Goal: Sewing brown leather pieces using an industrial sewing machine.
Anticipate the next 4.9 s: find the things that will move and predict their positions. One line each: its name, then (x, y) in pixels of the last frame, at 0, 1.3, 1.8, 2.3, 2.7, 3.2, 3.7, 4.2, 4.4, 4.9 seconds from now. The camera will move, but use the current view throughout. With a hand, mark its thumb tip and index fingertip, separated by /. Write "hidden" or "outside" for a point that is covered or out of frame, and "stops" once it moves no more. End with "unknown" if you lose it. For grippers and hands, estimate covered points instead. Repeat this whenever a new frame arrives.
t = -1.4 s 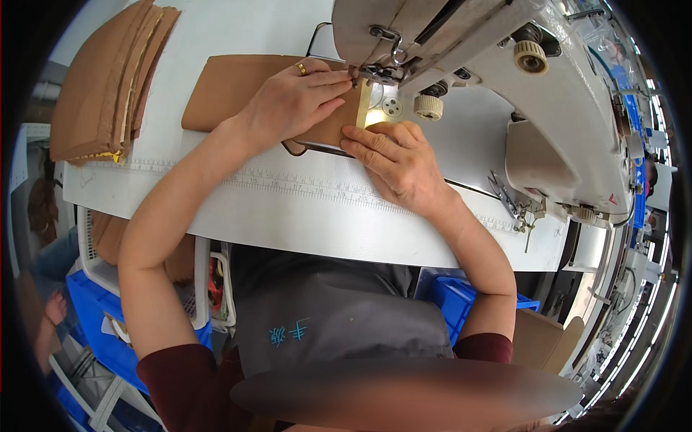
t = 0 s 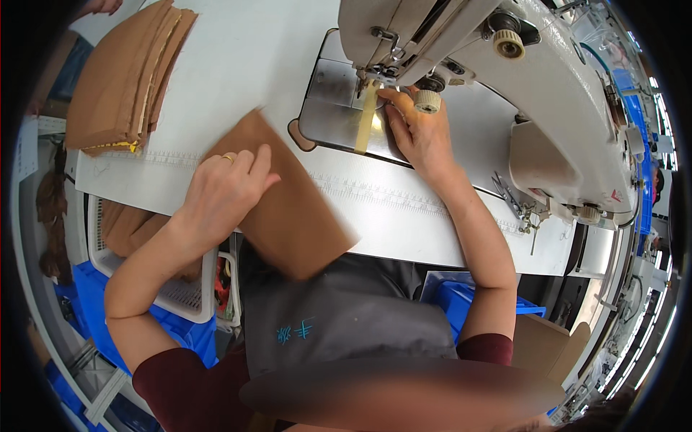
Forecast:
brown leather piece: (281, 197) (273, 139) (274, 141) (272, 143) (274, 141) (278, 128) (283, 115) (284, 107) (286, 89) (293, 67)
left hand: (254, 175)/(255, 138) (327, 160)/(325, 146) (320, 184)/(309, 175) (320, 189)/(309, 179) (318, 179)/(314, 170) (337, 126)/(344, 112) (344, 107)/(355, 90) (343, 102)/(351, 88) (345, 85)/(350, 76) (350, 61)/(347, 59)
right hand: (391, 108)/(384, 93) (342, 227)/(328, 199) (383, 186)/(368, 155) (380, 149)/(360, 128) (360, 213)/(338, 186) (377, 156)/(358, 128) (386, 125)/(369, 98) (371, 168)/(353, 147) (374, 149)/(356, 130) (385, 124)/(371, 103)

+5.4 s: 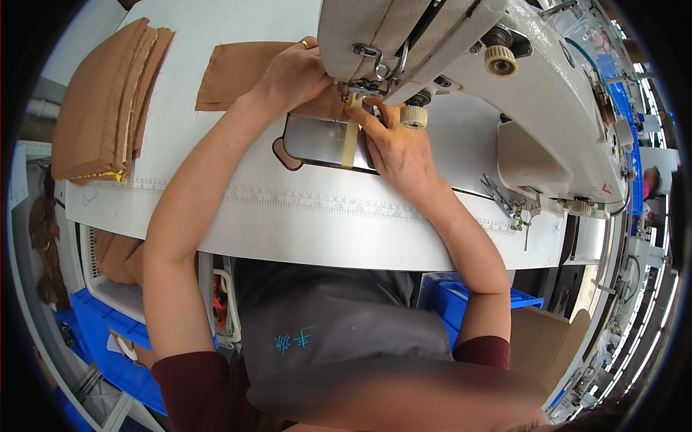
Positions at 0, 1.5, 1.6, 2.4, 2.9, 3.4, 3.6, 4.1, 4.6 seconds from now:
brown leather piece: (275, 78) (275, 78) (274, 79) (277, 80) (231, 142) (227, 171) (154, 206) (184, 252) hidden
left hand: (333, 71)/(332, 66) (321, 118)/(335, 103) (320, 120)/(334, 105) (312, 90)/(322, 73) (261, 145)/(255, 100) (162, 170)/(158, 165) (117, 240)/(114, 235) (148, 260)/(150, 262) (105, 213)/(79, 201)
right hand: (368, 129)/(350, 109) (629, 177)/(622, 185) (630, 175)/(623, 178) (548, 221)/(571, 211) (431, 176)/(438, 155) (430, 175)/(433, 157) (464, 175)/(473, 154) (504, 194)/(504, 179) (510, 196)/(512, 182)

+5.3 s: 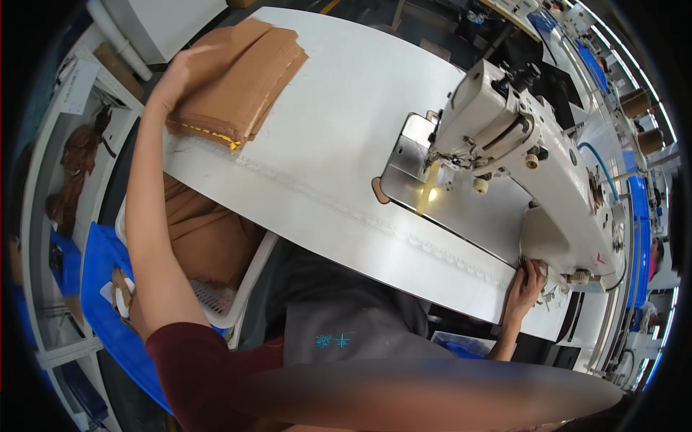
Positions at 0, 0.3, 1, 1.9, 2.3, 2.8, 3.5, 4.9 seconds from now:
brown leather piece: (225, 59) (363, 198) (352, 204) (364, 183) (361, 184) (361, 184) (362, 172) (373, 136)
left hand: (212, 62)/(220, 62) (350, 236)/(352, 232) (341, 264)/(352, 255) (398, 168)/(384, 161) (395, 171)/(382, 165) (397, 173)/(381, 166) (401, 190)/(411, 178) (411, 155)/(418, 147)
right hand: (523, 270)/(529, 260) (450, 268)/(457, 248) (408, 227)/(408, 209) (421, 232)/(418, 215) (426, 222)/(424, 205) (427, 219)/(425, 201) (427, 212)/(419, 190) (426, 207)/(418, 189)

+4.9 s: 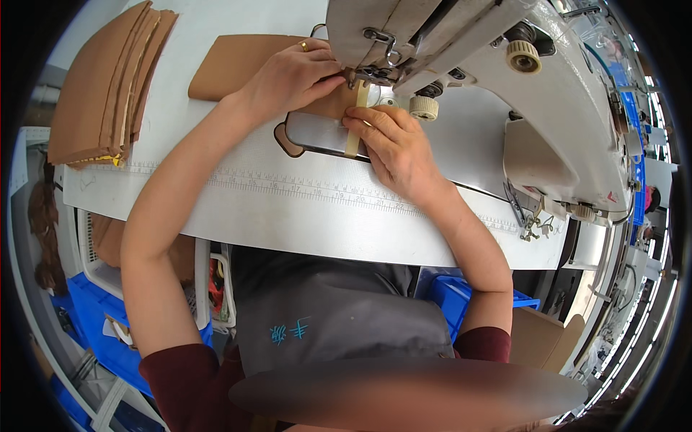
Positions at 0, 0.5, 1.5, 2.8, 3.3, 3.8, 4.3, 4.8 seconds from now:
brown leather piece: (272, 73) (275, 51) (274, 45) (257, 162) (258, 159) (256, 160) (263, 132) (268, 118)
left hand: (333, 81)/(340, 68) (332, 53)/(337, 47) (283, 45)/(293, 30) (297, 125)/(292, 108) (303, 110)/(293, 107) (298, 121)/(310, 111) (325, 119)/(336, 100) (332, 108)/(341, 92)
right hand: (368, 144)/(350, 123) (377, 133)/(364, 114) (377, 124)/(368, 108) (357, 225)/(334, 202) unknown

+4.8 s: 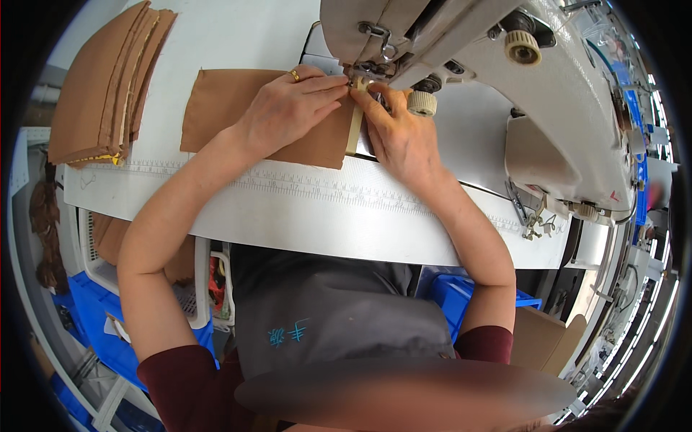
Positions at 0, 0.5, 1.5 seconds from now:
brown leather piece: (267, 116) (269, 96) (278, 59)
left hand: (331, 104)/(340, 88) (332, 86)/(339, 73) (339, 50)/(340, 48)
right hand: (373, 118)/(355, 93) (367, 146)/(345, 130) (377, 116)/(361, 93)

